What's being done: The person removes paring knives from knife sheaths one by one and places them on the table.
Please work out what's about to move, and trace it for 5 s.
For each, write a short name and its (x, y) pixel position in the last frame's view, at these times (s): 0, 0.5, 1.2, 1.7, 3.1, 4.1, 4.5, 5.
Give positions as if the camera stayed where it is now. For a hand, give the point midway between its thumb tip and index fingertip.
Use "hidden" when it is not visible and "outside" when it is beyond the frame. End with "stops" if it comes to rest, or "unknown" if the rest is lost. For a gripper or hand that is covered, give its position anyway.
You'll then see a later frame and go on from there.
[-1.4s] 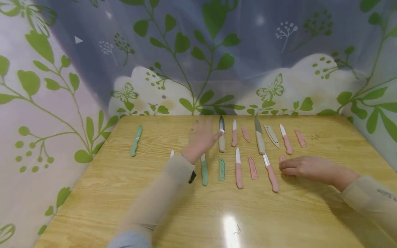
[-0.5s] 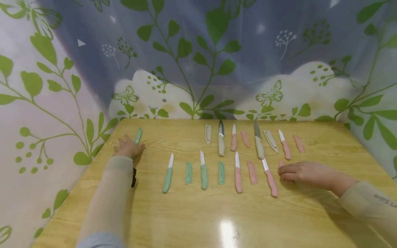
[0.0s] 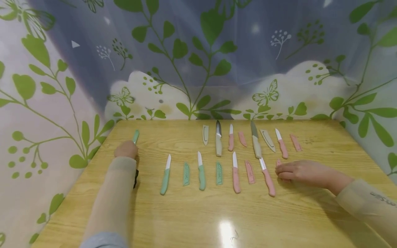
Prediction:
green-handled paring knife: (133, 144) (132, 141) (187, 135) (225, 153) (237, 163) stops
green knife sheath: (136, 136) (138, 134) (203, 127) (242, 149) (250, 163) stops
left hand: (137, 148) (130, 141) (189, 135) (226, 154) (237, 164) stops
right hand: (279, 175) (282, 162) (254, 145) (252, 148) (244, 163) stops

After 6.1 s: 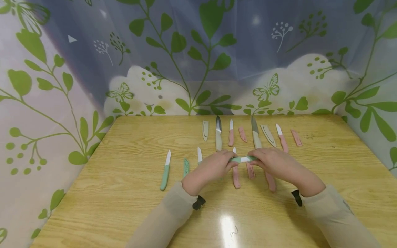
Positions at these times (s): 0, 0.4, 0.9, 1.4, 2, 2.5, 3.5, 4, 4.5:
green-handled paring knife: (237, 160) (237, 160) (237, 159) (236, 159) (234, 156) (234, 155) (278, 161) (298, 170) hidden
green knife sheath: (252, 158) (252, 158) (253, 158) (256, 157) (264, 152) (270, 150) (314, 155) (313, 159) (313, 159)
left hand: (236, 161) (236, 160) (235, 161) (235, 160) (231, 158) (231, 157) (275, 159) (294, 164) unknown
right hand: (247, 159) (247, 159) (248, 159) (250, 159) (258, 153) (264, 152) (311, 164) (315, 170) (311, 168)

